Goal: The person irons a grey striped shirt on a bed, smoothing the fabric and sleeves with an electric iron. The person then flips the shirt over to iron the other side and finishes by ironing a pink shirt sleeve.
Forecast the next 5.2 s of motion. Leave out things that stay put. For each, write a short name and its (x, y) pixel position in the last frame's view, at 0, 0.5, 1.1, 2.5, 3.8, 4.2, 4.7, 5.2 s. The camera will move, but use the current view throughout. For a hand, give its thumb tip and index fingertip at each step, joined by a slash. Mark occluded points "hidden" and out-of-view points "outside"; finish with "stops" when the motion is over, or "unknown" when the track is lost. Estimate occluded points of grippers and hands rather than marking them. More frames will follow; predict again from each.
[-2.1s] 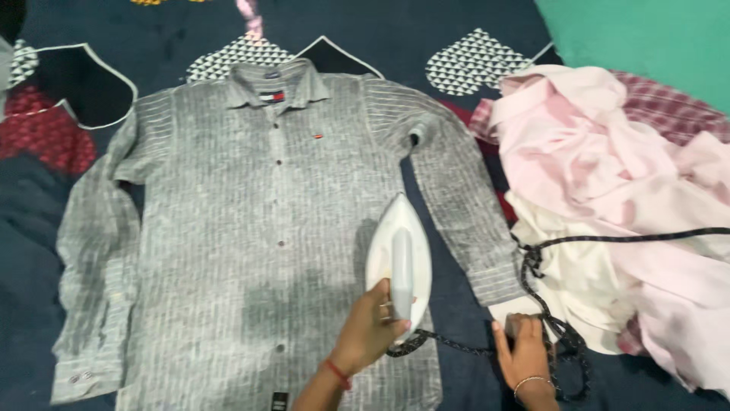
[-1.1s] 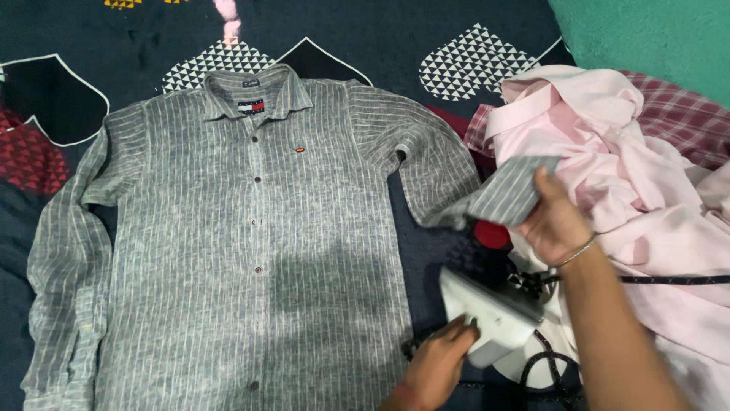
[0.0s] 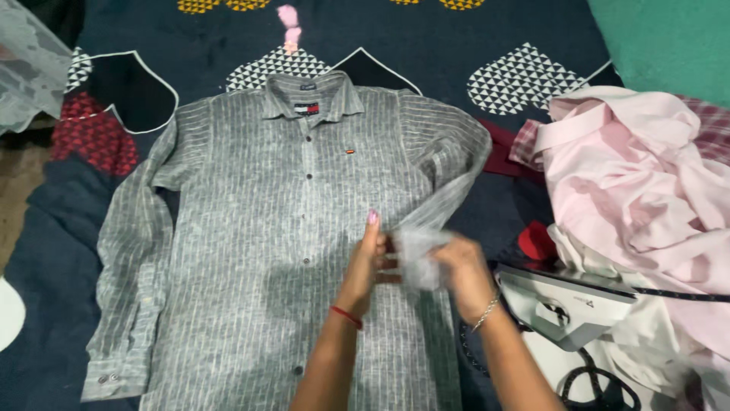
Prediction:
grey striped shirt: (306, 253) (307, 248) (316, 248) (302, 215) (307, 262) (302, 257) stops
white electric iron: (565, 308) (565, 308) (565, 308) (565, 308) (565, 308) (537, 321) (379, 275) (344, 226)
left hand: (373, 222)/(406, 241) (364, 310)/(367, 294) (326, 338)/(317, 334) (143, 272)/(157, 257) (243, 406)/(236, 386) (318, 342)/(308, 316) (341, 307)/(327, 269) (338, 303)/(325, 265)
right hand: (435, 252)/(432, 254) (412, 279)/(393, 285) (375, 323)/(383, 333) (203, 240)/(199, 258) (353, 356)/(367, 334) (528, 317)/(559, 308) (421, 260)/(431, 266) (381, 226)/(397, 239)

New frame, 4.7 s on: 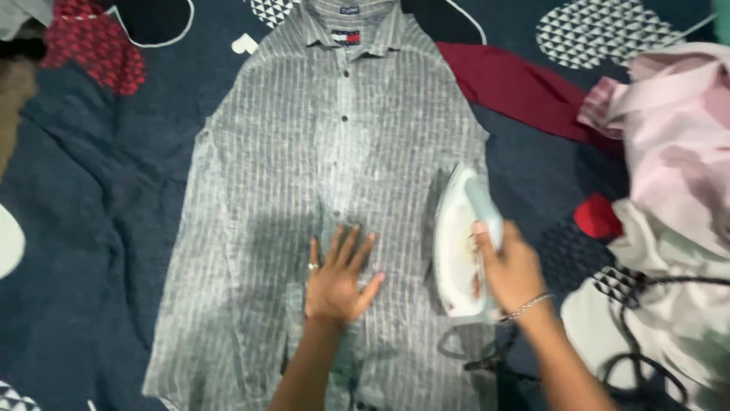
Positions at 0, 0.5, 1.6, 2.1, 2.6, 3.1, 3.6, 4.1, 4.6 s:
white electric iron: (468, 242) (417, 189) (394, 176) (428, 193) (381, 306) outside (351, 387) (264, 255) (228, 186)
left hand: (382, 276)/(369, 234) (377, 271)/(366, 230) (347, 274)/(343, 231) (345, 269)/(341, 227) (349, 266)/(342, 225) outside/(367, 362) (253, 352)/(237, 337) (257, 329)/(245, 338) (256, 315)/(246, 324)
right hand: (480, 232)/(487, 240) (431, 193)/(444, 209) (408, 151)/(418, 170) (453, 162)/(457, 181) (419, 276)/(432, 289) (427, 326)/(441, 332) (402, 274)/(418, 283) (279, 193)/(303, 210) (253, 149)/(280, 167)

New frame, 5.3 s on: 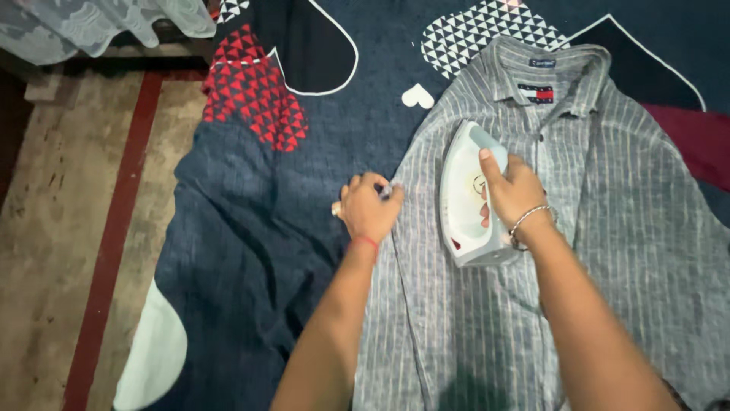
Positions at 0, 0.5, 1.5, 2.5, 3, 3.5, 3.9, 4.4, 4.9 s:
grey striped shirt: (547, 280) (549, 292) (551, 267) (552, 316) stops
white electric iron: (477, 196) (476, 239) (443, 191) (492, 304) (544, 407) outside outside outside outside
left hand: (401, 187)/(384, 183) (398, 194)/(390, 190) (396, 194)/(399, 185) (421, 366)/(414, 349) (447, 402)/(417, 356) outside/(459, 396) outside outside/(638, 381) (591, 361)/(583, 327)
right hand: (483, 152)/(486, 172) (479, 198)/(486, 215) (444, 145)/(454, 164) (485, 268)/(495, 274) (510, 349)/(517, 336) outside/(599, 396) outside outside outside

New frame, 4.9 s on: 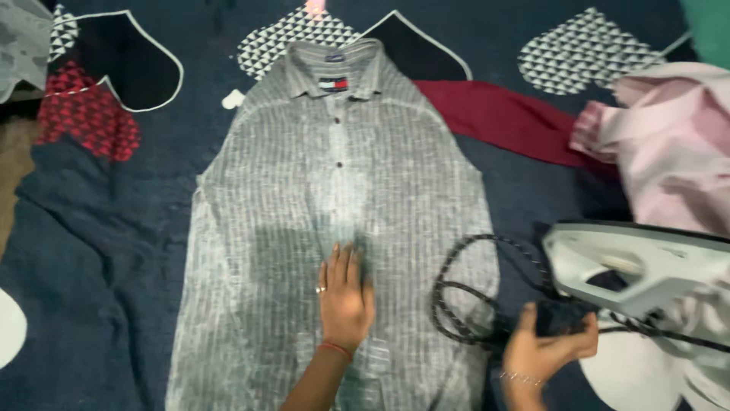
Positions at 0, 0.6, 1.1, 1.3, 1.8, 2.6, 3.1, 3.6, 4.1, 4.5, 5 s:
grey striped shirt: (339, 240) (339, 191) (328, 173) (320, 171) (264, 137) hidden hidden hidden hidden hidden hidden
left hand: (365, 281)/(356, 254) (260, 77)/(261, 58) (259, 69)/(262, 44) (258, 97)/(244, 38) (158, 40)/outside unknown
right hand: (526, 305)/(582, 307) (395, 67)/(406, 47) (367, 79)/(364, 60) (355, 97)/(347, 40) (381, 55)/outside unknown

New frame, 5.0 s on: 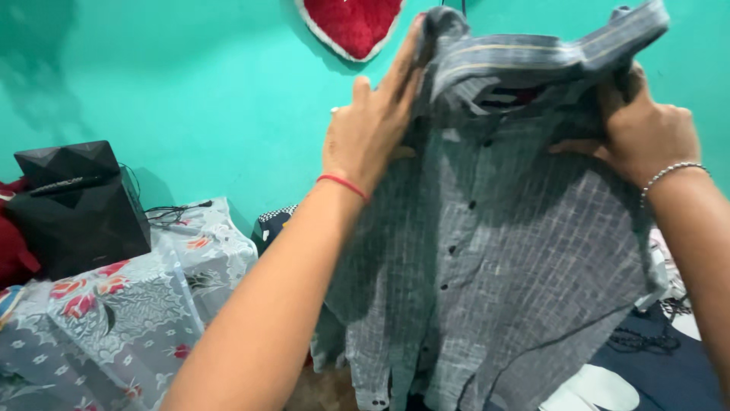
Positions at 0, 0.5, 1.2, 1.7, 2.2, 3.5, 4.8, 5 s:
grey striped shirt: (485, 234) (509, 211) (403, 217) (375, 231) (381, 251) (354, 240) stops
left hand: (392, 140)/(419, 60) (402, 89)/(443, 33) (360, 189)/(354, 151) (342, 222)/(327, 196) (347, 244)/(333, 229) (339, 252)/(326, 233) (368, 243)/(366, 232) (367, 225)/(364, 216)
right hand: (555, 151)/(600, 59) (584, 113)/(594, 36) (425, 171)/(434, 140) (389, 204)/(390, 184) (388, 228)/(385, 212) (406, 261)/(418, 253) (408, 241)/(420, 233) (409, 220)/(421, 212)

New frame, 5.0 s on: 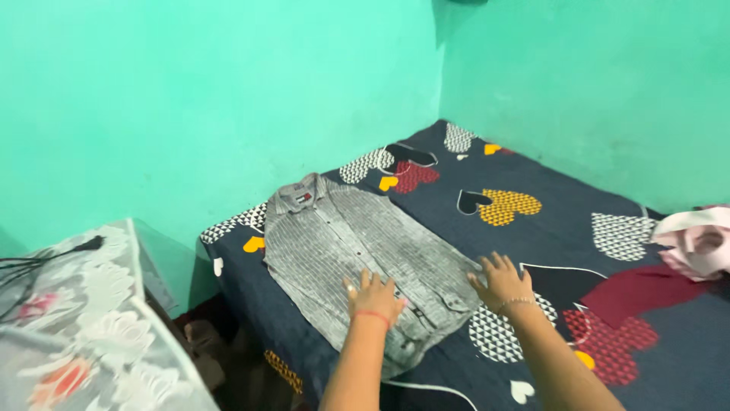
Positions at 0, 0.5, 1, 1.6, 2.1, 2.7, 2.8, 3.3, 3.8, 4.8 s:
left hand: (405, 303)/(390, 280) (511, 318)/(474, 257) outside outside outside unknown
right hand: (469, 277)/(482, 256) (587, 289)/(597, 251) outside outside outside unknown

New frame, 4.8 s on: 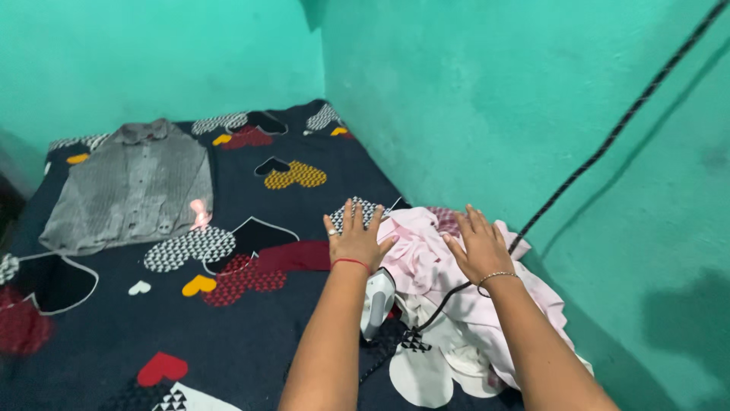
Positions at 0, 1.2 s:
light pink shirt: (451, 268) (484, 244)
left hand: (394, 239)/(379, 206) (431, 258)/(402, 198)
right hand: (446, 238)/(459, 213) (448, 211)/(454, 189)

